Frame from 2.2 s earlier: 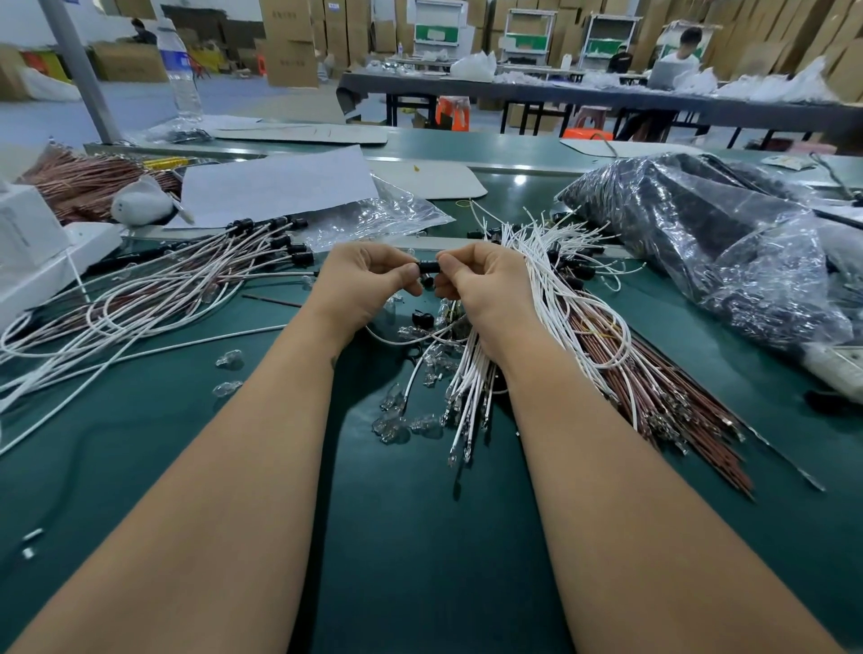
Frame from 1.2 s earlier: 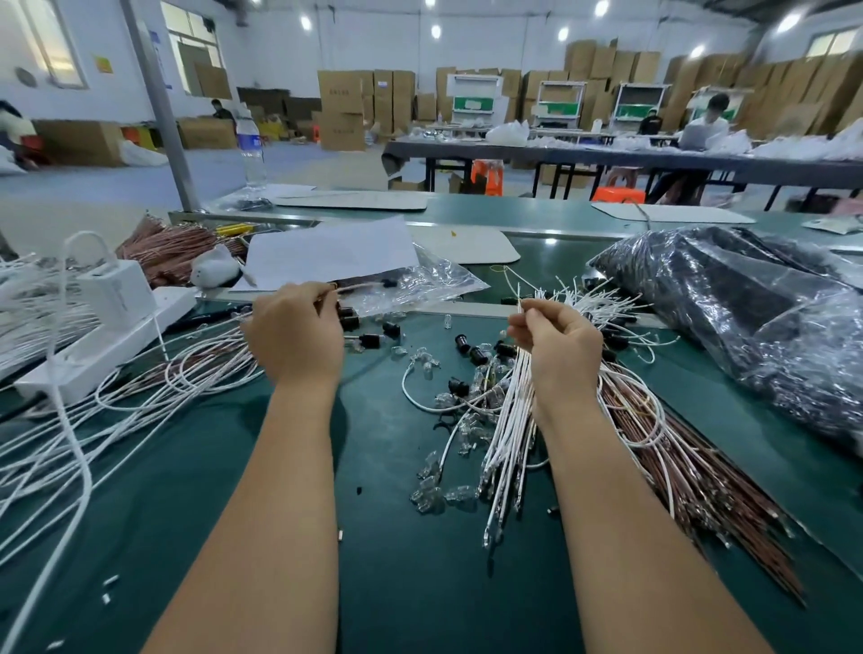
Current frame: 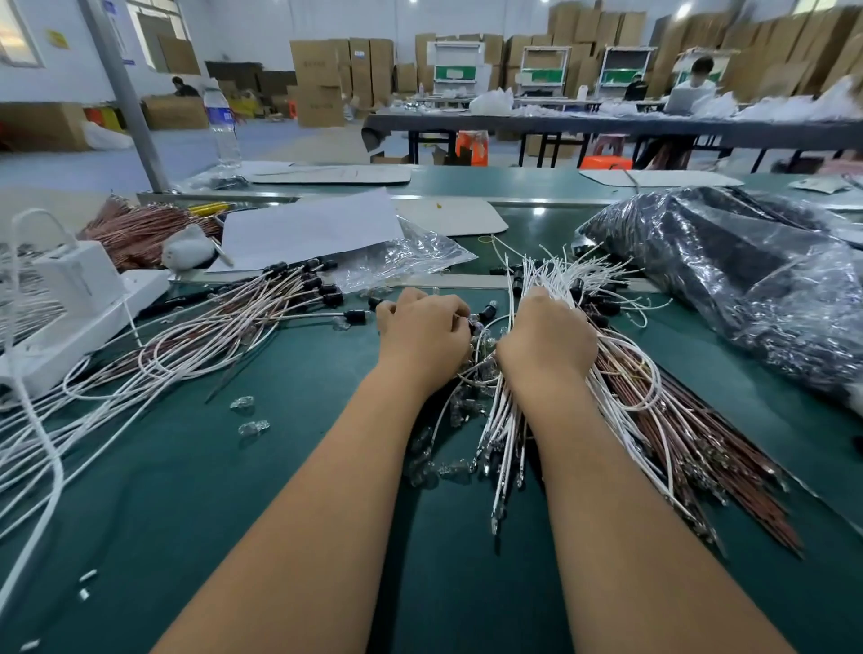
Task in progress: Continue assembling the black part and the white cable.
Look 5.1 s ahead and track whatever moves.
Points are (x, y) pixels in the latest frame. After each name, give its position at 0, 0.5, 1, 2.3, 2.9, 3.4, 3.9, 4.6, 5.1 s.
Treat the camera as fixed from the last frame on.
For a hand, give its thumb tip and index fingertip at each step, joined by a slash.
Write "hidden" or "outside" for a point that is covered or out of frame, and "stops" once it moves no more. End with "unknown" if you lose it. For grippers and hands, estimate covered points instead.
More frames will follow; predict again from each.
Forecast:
small black cylindrical socket: hidden hidden hidden (446, 325) (447, 287) (444, 290) (457, 297) stops
white cable with metal terminal: (511, 310) (470, 275) (475, 281) (484, 293) (493, 288) (476, 292) (473, 300) (474, 302) (447, 289)
left hand: (458, 310)/(470, 307) (443, 279)/(466, 235) (451, 281)/(460, 274) (436, 321)/(450, 308) (449, 301)/(450, 280) (442, 298)/(444, 280) (453, 305)/(451, 287) (458, 318)/(454, 279) (450, 301)/(452, 276)
right hand: (520, 330)/(531, 307) (486, 287)/(468, 267) (500, 285)/(489, 251) (498, 298)/(484, 292) (493, 291)/(478, 288) (482, 293)/(468, 292) (478, 301)/(467, 296) (483, 304)/(465, 270) (464, 300)/(455, 280)

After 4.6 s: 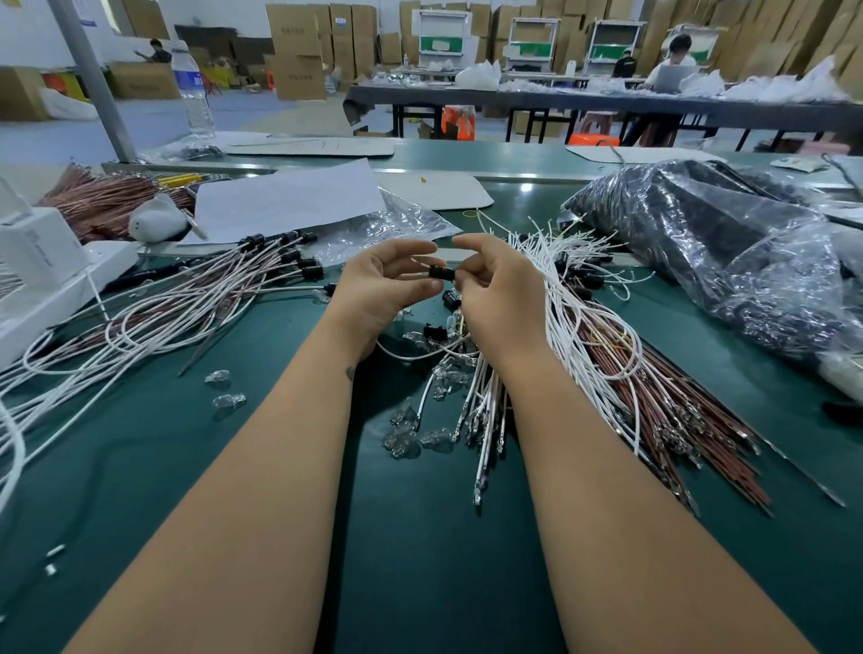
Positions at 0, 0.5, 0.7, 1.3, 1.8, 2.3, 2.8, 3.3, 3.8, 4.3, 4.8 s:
small black cylindrical socket: (441, 272) (443, 272) (443, 270) (453, 256) (449, 271) (441, 275) (431, 264) (433, 263) (448, 267) (446, 261) (455, 257)
white cable with metal terminal: (458, 275) (431, 261) (422, 254) (321, 303) (286, 299) (272, 327) (266, 327) (265, 328) (271, 326) (268, 323) (270, 331)
left hand: (441, 291)/(437, 251) (433, 274)/(436, 248) (427, 267)/(430, 243) (421, 252)/(439, 243) (406, 265)/(427, 256) (426, 268)/(434, 270) (416, 254)/(425, 264) (419, 263)/(425, 263) (433, 269)/(436, 267) (439, 265)/(437, 265) (437, 263)/(453, 250)
right hand: (467, 276)/(449, 242) (448, 273)/(439, 252) (454, 272)/(452, 265) (470, 261)/(464, 252) (472, 276)/(461, 272) (450, 276)/(445, 270) (467, 256)/(460, 256) (471, 254)/(467, 268) (476, 255)/(469, 272) (465, 254)/(460, 270) (463, 250)/(452, 255)

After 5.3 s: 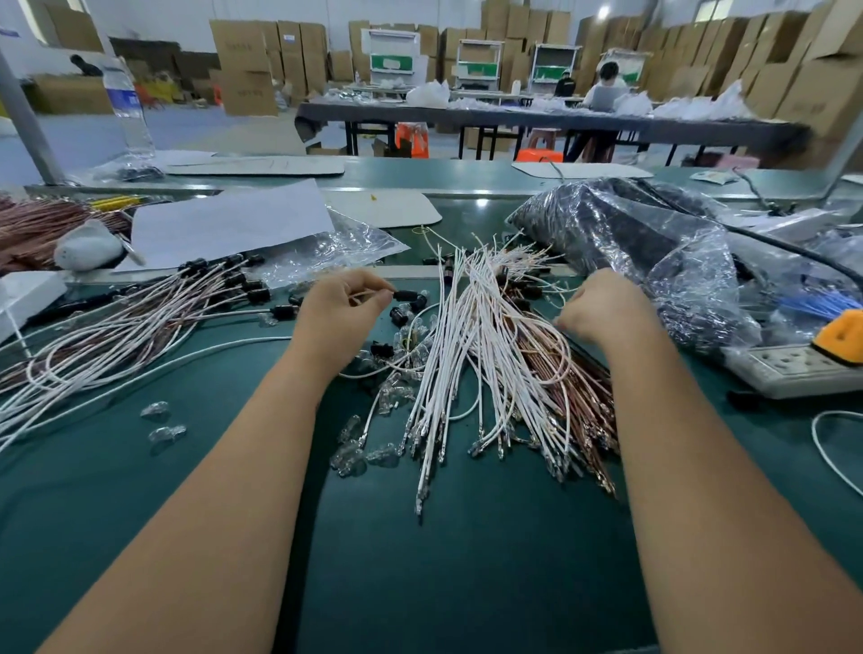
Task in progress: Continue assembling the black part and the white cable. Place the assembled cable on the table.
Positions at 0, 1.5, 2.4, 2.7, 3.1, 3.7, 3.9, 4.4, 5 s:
small black cylindrical socket: (406, 295) (392, 300) (393, 285) (391, 278) (397, 286) (395, 289) (393, 287) (391, 292) (386, 285)
white cable with metal terminal: (236, 342) (221, 343) (221, 345) (220, 345) (219, 345) (191, 352) (189, 350) (214, 343) (212, 345)
brown wire with metal terminal: (562, 328) (427, 269) (421, 277) (411, 279) (361, 287) (345, 295) (334, 289) (364, 294) (356, 294)
left hand: (390, 293)/(396, 294) (383, 294)/(383, 293) (381, 277)/(379, 285) (380, 273)/(385, 283) (384, 291)/(388, 286) (318, 295)/(322, 302) (318, 310)/(319, 275) (379, 298)/(381, 300) (375, 293)/(379, 300)
right hand: (566, 319)/(570, 318) (448, 253)/(433, 249) (433, 272)/(419, 272) (430, 285)/(409, 271) (402, 296)/(391, 282) (408, 281)/(409, 288) (406, 281)/(407, 288) (405, 284)/(403, 291) (426, 270)/(419, 285)

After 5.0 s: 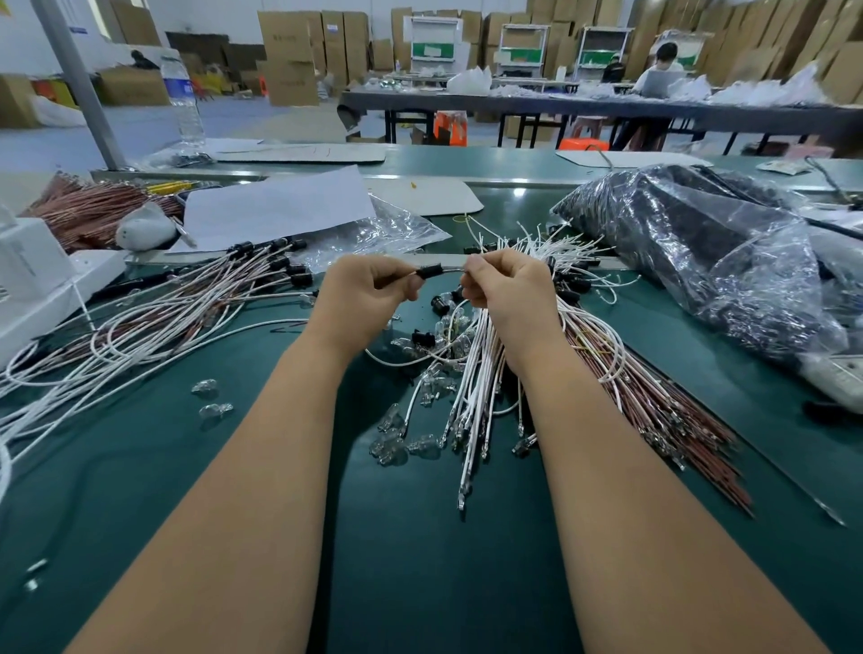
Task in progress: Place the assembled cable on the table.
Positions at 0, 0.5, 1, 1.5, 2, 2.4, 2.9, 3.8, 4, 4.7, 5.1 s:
small black cylindrical socket: (429, 271) (435, 272) (442, 279) (446, 272) (441, 260) (432, 264) (415, 269) (435, 279) (436, 280) stops
brown wire with metal terminal: (398, 279) (404, 283) (407, 292) (407, 288) (406, 276) (401, 276) (387, 283) (300, 331) stops
left hand: (417, 280)/(421, 287) (422, 279)/(424, 280) (428, 291)/(429, 309) (433, 280)/(442, 291) (430, 269)/(428, 274) (416, 278)/(430, 275) (405, 274)/(407, 280) (422, 282)/(429, 293) stops
right hand: (471, 257)/(464, 273) (472, 261)/(467, 267) (473, 262)/(468, 268) (463, 262)/(462, 265) (440, 265)/(445, 265) (437, 272)/(446, 291) (439, 321)/(445, 325) (463, 261)/(462, 268) (457, 265)/(459, 273) (451, 282)/(456, 287) (455, 275)/(456, 279)

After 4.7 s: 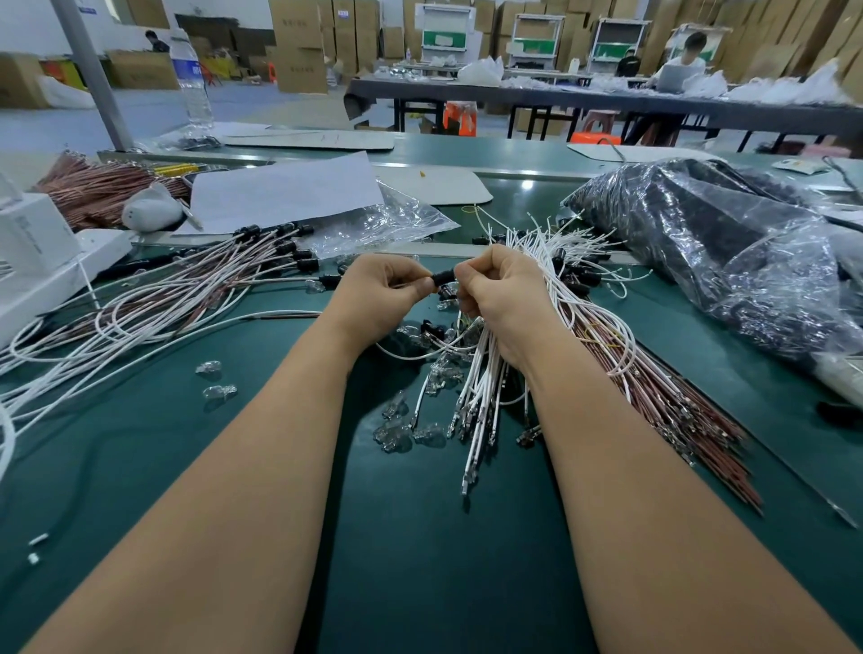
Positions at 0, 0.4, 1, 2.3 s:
small black cylindrical socket: (444, 276) (446, 272) (445, 278) (535, 233)
brown wire with metal terminal: (307, 314) (309, 317) (297, 315) (434, 250)
left hand: (428, 282)/(434, 289) (434, 275)/(435, 286) (437, 279)/(432, 291) (423, 254)/(431, 268)
right hand: (458, 270)/(463, 275) (463, 263)/(463, 267) (459, 270)/(460, 275) (552, 229)/(541, 229)

